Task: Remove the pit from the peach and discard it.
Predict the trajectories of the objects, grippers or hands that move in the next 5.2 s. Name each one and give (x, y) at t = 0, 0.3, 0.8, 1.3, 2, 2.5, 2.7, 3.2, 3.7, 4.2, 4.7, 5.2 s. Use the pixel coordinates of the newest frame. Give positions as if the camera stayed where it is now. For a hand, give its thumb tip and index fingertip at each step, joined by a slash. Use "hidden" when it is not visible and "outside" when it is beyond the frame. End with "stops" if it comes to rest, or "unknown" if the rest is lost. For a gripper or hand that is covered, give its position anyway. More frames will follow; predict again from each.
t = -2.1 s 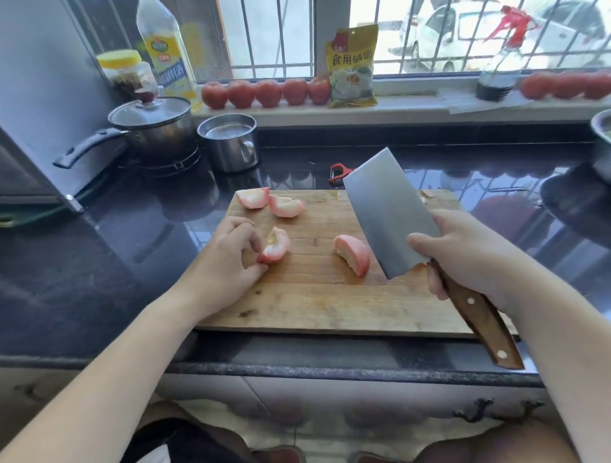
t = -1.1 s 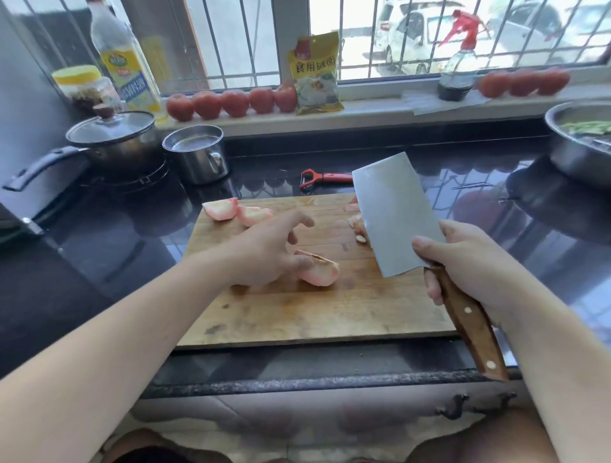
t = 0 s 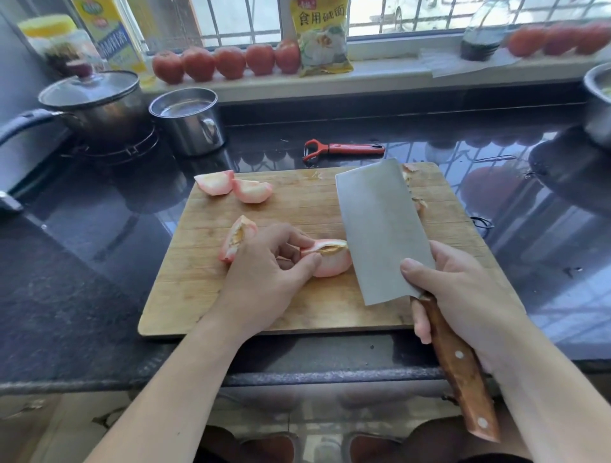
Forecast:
cleaver with wooden handle: (401, 265) (403, 267) (401, 257) (402, 262) (401, 261) (397, 258) (396, 261) (396, 262) (390, 252) (393, 253) (395, 262) (388, 251)
left hand: (317, 258)/(313, 249) (316, 260)/(311, 251) (318, 265)/(316, 258) (312, 261)/(312, 256) (313, 262)/(311, 255) (322, 261)/(313, 258) (320, 261)/(319, 252) (319, 260)/(325, 249) (320, 264)/(318, 249) (316, 261)/(317, 249) (315, 262)/(318, 253) (316, 263)/(318, 256)
right hand: (402, 258)/(386, 253) (404, 259)/(387, 257) (401, 248)/(387, 247) (402, 252)/(387, 251) (401, 250)/(382, 249) (392, 249)/(375, 245) (396, 254)/(376, 250) (392, 252)/(374, 245) (390, 246)/(375, 242) (395, 239)/(379, 239) (391, 249)/(376, 252) (385, 242)/(373, 245)

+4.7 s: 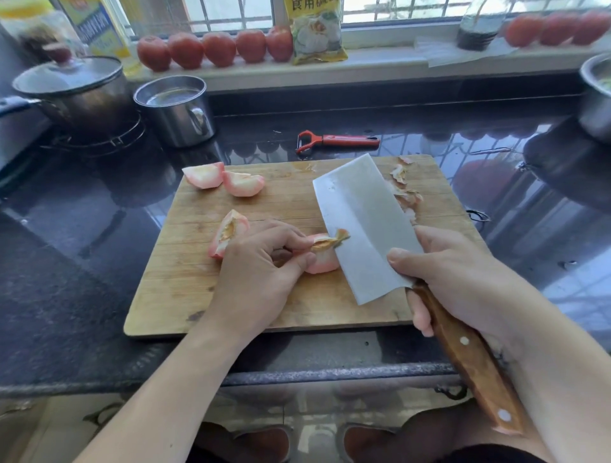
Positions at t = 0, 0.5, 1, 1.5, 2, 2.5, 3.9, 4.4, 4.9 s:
cleaver with wooden handle: (391, 258) (384, 246) (380, 245) (385, 247) (403, 237) (422, 240) (390, 261) (384, 259) (377, 262)
brown peach pit fragment: (327, 242) (327, 242) (323, 238) (325, 241) (317, 240) (306, 245) (318, 250) stops
left hand: (309, 258)/(311, 249) (310, 259)/(312, 252) (316, 259)/(310, 252) (311, 259)/(309, 251) (318, 260)/(316, 237) (316, 256)/(319, 231) (309, 259)/(312, 251) (307, 260)/(311, 251) (307, 263)/(310, 256)
right hand: (387, 244)/(372, 248) (381, 237)/(368, 240) (377, 236)/(368, 237) (383, 238)/(371, 241) (400, 230)/(385, 230) (423, 232)/(404, 230) (390, 247)/(375, 252) (380, 249)/(363, 247) (373, 252)/(354, 246)

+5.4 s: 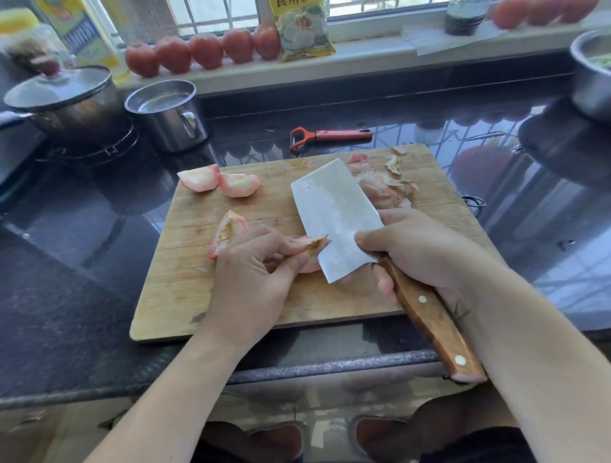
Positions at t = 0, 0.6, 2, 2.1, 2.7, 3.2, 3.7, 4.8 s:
cleaver with wooden handle: (363, 243) (387, 248) (379, 227) (376, 230) (366, 222) (371, 232) (365, 223) (408, 218)
peach wedge: (305, 254) (315, 252) (318, 253) (317, 253) (314, 250) (316, 251) (316, 251) (319, 258)
left hand: (304, 258)/(308, 250) (297, 253)/(311, 243) (343, 272)/(309, 259) (342, 272)/(311, 259) (336, 266)/(309, 260) (335, 271)/(311, 263) (332, 268)/(306, 268) (318, 245)/(315, 234)
right hand: (360, 236)/(345, 234) (387, 236)/(366, 232) (383, 229)/(373, 228) (381, 231)/(370, 230) (373, 228)/(365, 222) (381, 234)/(371, 229) (364, 227)/(360, 221) (412, 222)/(401, 217)

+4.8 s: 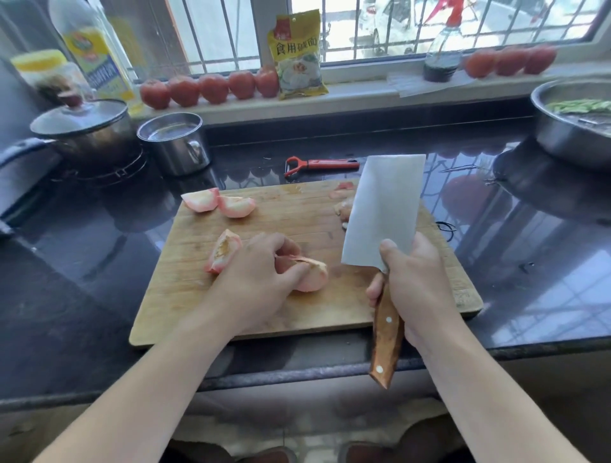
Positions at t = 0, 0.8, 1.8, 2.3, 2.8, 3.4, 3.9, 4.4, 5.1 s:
cleaver with wooden handle: (384, 239) (356, 253) (366, 251) (423, 229) (356, 220) (371, 232) (404, 209) (417, 202) (402, 186)
peach wedge: (305, 274) (297, 268) (297, 264) (297, 264) (303, 263) (188, 235) (177, 250) stops
peach wedge: (223, 251) (223, 251) (223, 251) (223, 251) (223, 251) (223, 251) (236, 248) (282, 233) (284, 238)
brown peach pit fragment: (296, 260) (304, 254) (283, 213) hidden hidden hidden hidden hidden hidden
left hand: (305, 262)/(302, 252) (301, 254)/(291, 267) (270, 210)/(272, 232) (348, 181)/(338, 173) (306, 247)/(306, 222) (184, 226)/(192, 228) (243, 244)/(241, 238) (283, 240)/(288, 213) (279, 242)/(281, 228)
right hand: (386, 242)/(378, 238) (356, 249)/(347, 242) (368, 246)/(355, 244) (423, 228)/(417, 232) (361, 213)/(352, 214) (373, 225)/(373, 242) (406, 211)/(396, 211) (457, 208)/(435, 202) (424, 215)/(417, 221)

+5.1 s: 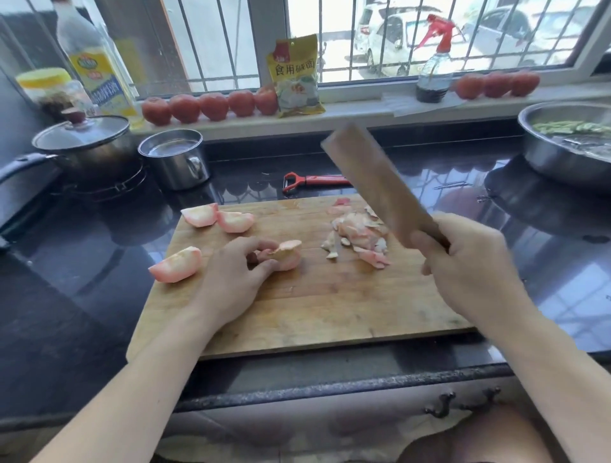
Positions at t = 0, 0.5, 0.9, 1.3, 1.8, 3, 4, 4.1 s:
cleaver with wooden handle: (396, 205) (355, 266) (344, 268) (339, 263) (336, 256) (336, 255) (345, 268) (342, 263)
peach wedge: (282, 255) (290, 270) (288, 271) (287, 266) (288, 268) (288, 272) stops
left hand: (277, 259)/(279, 244) (282, 276)/(282, 270) (278, 276)/(277, 270) (280, 273)/(274, 273) (279, 274)/(275, 273) (278, 277)/(276, 275) (283, 276)/(284, 273) (282, 277)/(283, 273)
right hand: (418, 233)/(411, 239) (357, 260)/(346, 263) (344, 258)/(332, 263) (342, 254)/(328, 258) (340, 248)/(325, 253) (337, 249)/(327, 257) (343, 257)/(332, 262) (340, 251)/(330, 255)

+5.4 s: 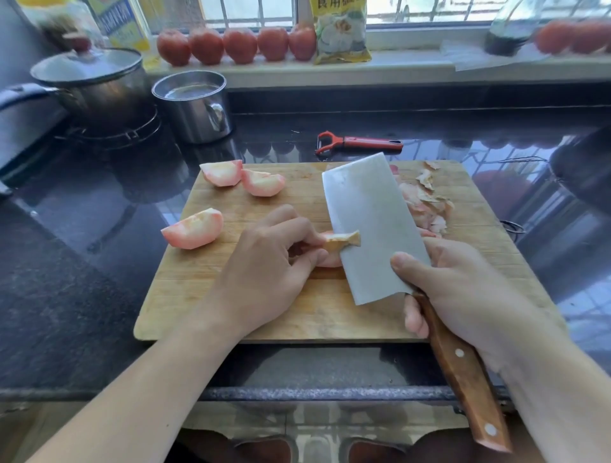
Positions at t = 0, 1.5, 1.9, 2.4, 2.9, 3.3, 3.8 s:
cleaver with wooden handle: (393, 263) (448, 244) (429, 246) (401, 239) (396, 248) stops
peach wedge: (327, 250) (317, 234) (326, 240) stops
left hand: (319, 252)/(319, 247) (310, 215)/(307, 190) (311, 243)/(312, 231) (316, 244)/(319, 235) (317, 245)/(317, 243) stops
right hand: (394, 250)/(378, 251) (445, 233)/(430, 243) (427, 230)/(409, 238) (398, 226)/(386, 227) (393, 237)/(379, 242) (388, 234)/(375, 242) (392, 229)/(386, 234)

